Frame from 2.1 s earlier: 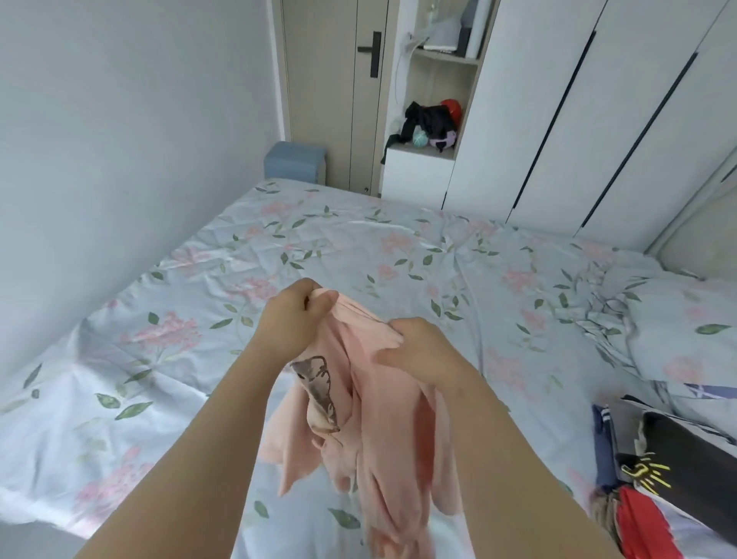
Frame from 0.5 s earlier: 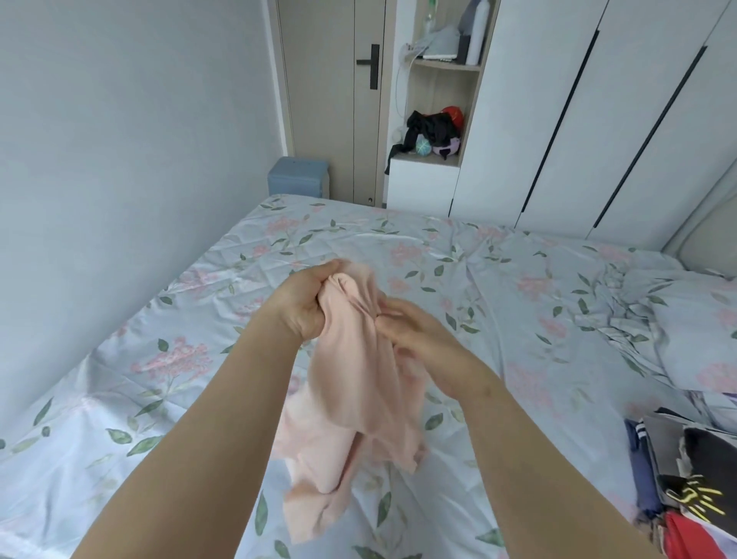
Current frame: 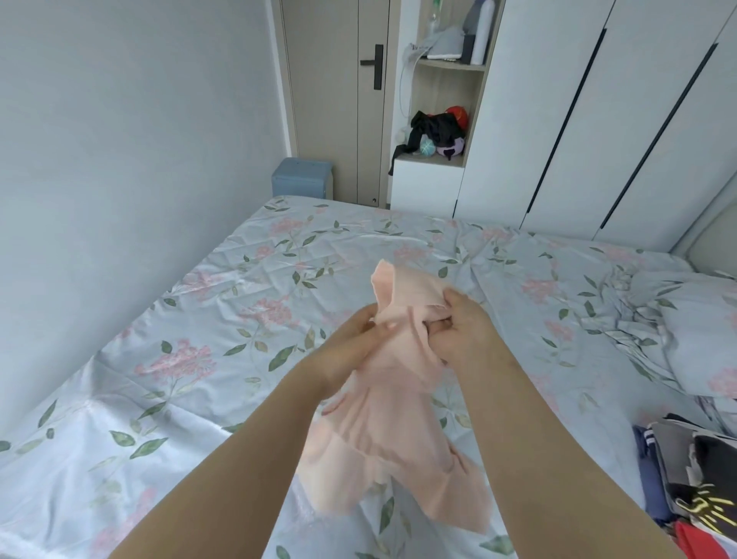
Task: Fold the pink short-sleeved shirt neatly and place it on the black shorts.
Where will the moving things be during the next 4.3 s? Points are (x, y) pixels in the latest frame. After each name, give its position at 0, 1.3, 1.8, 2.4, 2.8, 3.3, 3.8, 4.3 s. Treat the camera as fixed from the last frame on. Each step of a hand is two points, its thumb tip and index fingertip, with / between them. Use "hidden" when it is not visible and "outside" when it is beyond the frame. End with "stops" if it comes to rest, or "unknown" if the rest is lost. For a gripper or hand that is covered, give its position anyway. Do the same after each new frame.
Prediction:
pink short-sleeved shirt: (391, 398) (380, 399) (390, 382) (397, 375) (417, 385) (347, 481) outside (462, 459)
left hand: (403, 318)/(404, 313) (407, 297)/(396, 302) (358, 296)/(354, 293) (310, 295)/(315, 297) (333, 299)/(325, 270) (168, 232)/(145, 226) (204, 201)/(169, 196) (386, 302)/(393, 295)
right hand: (438, 291)/(432, 287) (424, 305)/(412, 264) (428, 303)/(454, 299) (505, 299)/(510, 302) (555, 283)/(558, 303) (684, 364)/outside outside (591, 353)/(600, 337)

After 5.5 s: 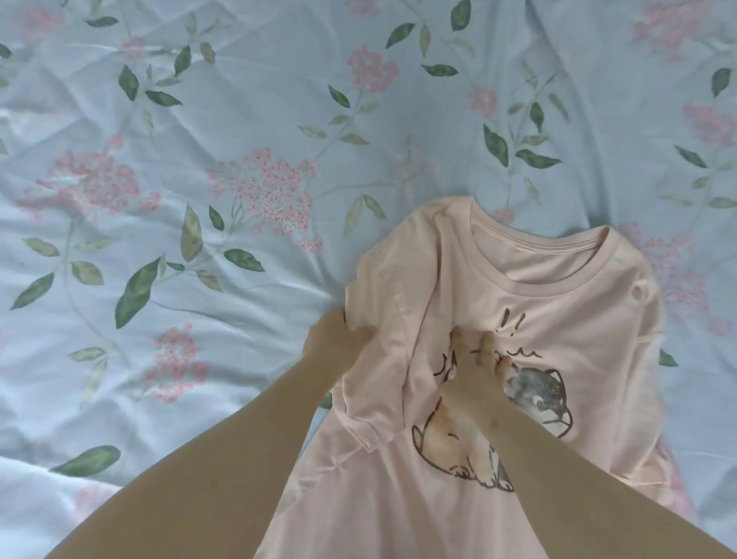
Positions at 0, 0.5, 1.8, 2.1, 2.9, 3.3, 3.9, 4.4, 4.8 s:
pink short-sleeved shirt: (484, 421) (456, 434) (474, 447) (457, 435) (478, 469) (472, 506) (480, 531) outside outside
left hand: (372, 322)/(354, 315) (292, 303)/(262, 277) (507, 407)/(486, 350) (502, 401)/(473, 349) (511, 418)/(481, 367) outside/(469, 532) outside outside outside
right hand: (450, 373)/(456, 325) (449, 375)/(454, 324) outside (693, 424)/(716, 438) outside outside outside outside outside

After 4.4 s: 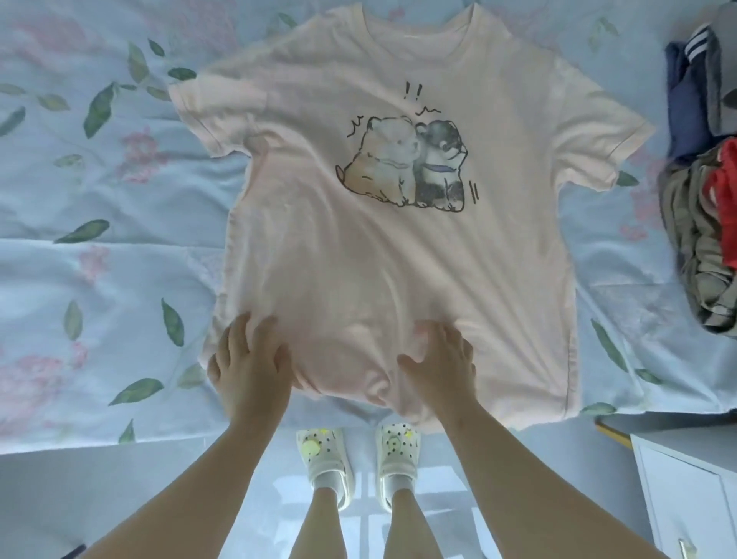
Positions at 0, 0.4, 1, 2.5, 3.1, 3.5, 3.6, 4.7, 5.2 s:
pink short-sleeved shirt: (403, 231) (391, 232) (405, 220) (400, 235) (395, 236) (398, 227) (397, 220) (378, 183) (405, 212)
left hand: (282, 344)/(269, 318) (252, 328)/(248, 319) (306, 251)/(298, 248) (225, 404)/(198, 433) (195, 428)/(168, 396) (214, 397)/(212, 424) (222, 351)/(225, 366) (244, 48)/(254, 39) (407, 152)/(393, 124)
right hand: (406, 351)/(419, 320) (358, 356)/(382, 317) (422, 289)/(429, 282) (366, 358)/(363, 355) (368, 355)/(364, 357) (367, 332)/(364, 335) (363, 308)/(357, 303) (318, 171)/(330, 144) unknown

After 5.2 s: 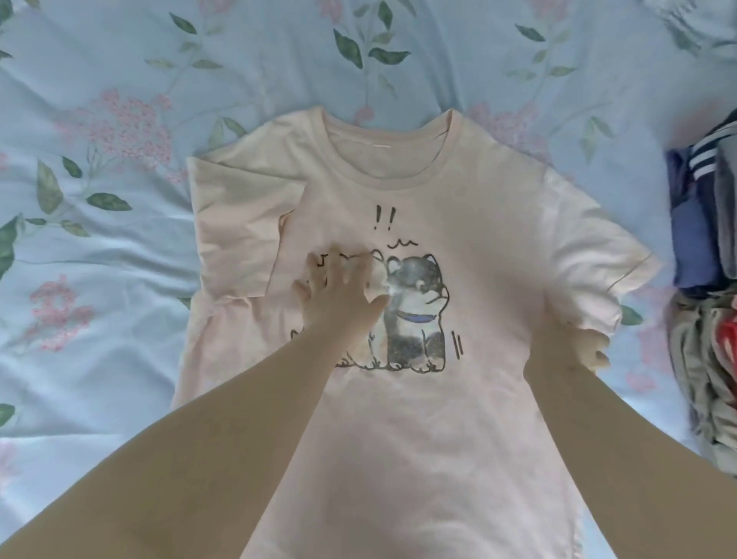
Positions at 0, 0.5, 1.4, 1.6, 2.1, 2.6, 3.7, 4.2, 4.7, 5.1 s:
pink short-sleeved shirt: (380, 363) (389, 353) (430, 277) (465, 380) (311, 364) (270, 368) (259, 440) (252, 447) (246, 466) (245, 475)
left hand: (380, 290)/(362, 251) (374, 281)/(356, 243) (534, 268)/(503, 235) (511, 234)/(504, 228) (291, 201)/(301, 190) (210, 220)/(218, 171) (178, 509)/(175, 482) outside/(173, 544) outside outside

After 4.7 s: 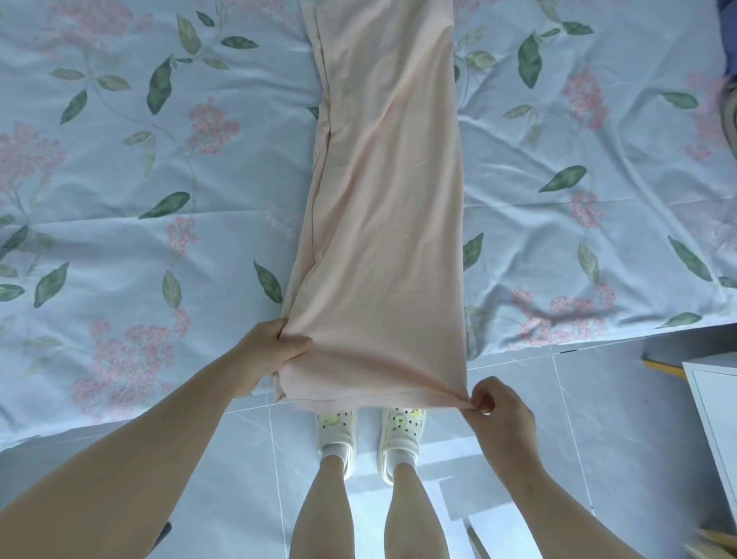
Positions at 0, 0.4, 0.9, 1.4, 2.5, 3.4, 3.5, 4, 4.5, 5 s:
pink short-sleeved shirt: (386, 202) (386, 208) (380, 213) (380, 218) (399, 228) (393, 115) (393, 120) (388, 176) (386, 158) (394, 139)
left hand: (314, 342)/(311, 330) (328, 363)/(326, 351) (305, 375)/(298, 368) (298, 233)/(295, 233) (343, 332)/(346, 329) (348, 145)/(311, 143) (349, 165)/(316, 152) (332, 132)/(296, 122) (316, 72)/(308, 55) (343, 134)/(317, 142)
right hand: (465, 412)/(473, 408) (459, 369)/(470, 361) (473, 380)/(475, 381) (447, 305)/(450, 314) (472, 350)/(469, 357) (436, 149)/(473, 139) (439, 165)/(465, 148) (458, 176)/(464, 173) (464, 86)/(464, 83) (432, 153)/(453, 169)

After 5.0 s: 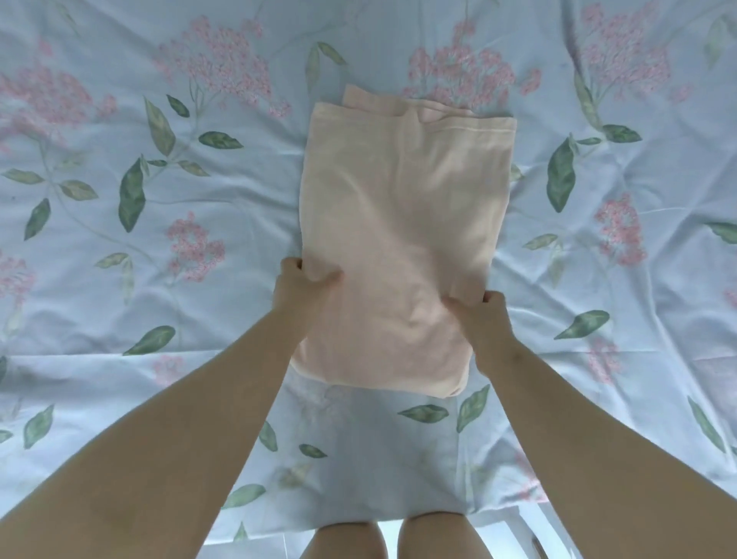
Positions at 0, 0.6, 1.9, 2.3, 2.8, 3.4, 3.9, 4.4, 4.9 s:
pink short-sleeved shirt: (400, 248) (397, 258) (410, 341) (673, 345) outside outside outside stops
left hand: (342, 268)/(313, 267) (342, 242)/(336, 246) (356, 317)/(345, 314) (598, 273)/(572, 274) outside outside outside outside outside
right hand: (441, 293)/(463, 299) (444, 264)/(448, 264) (480, 334)/(479, 335) outside outside outside outside outside outside

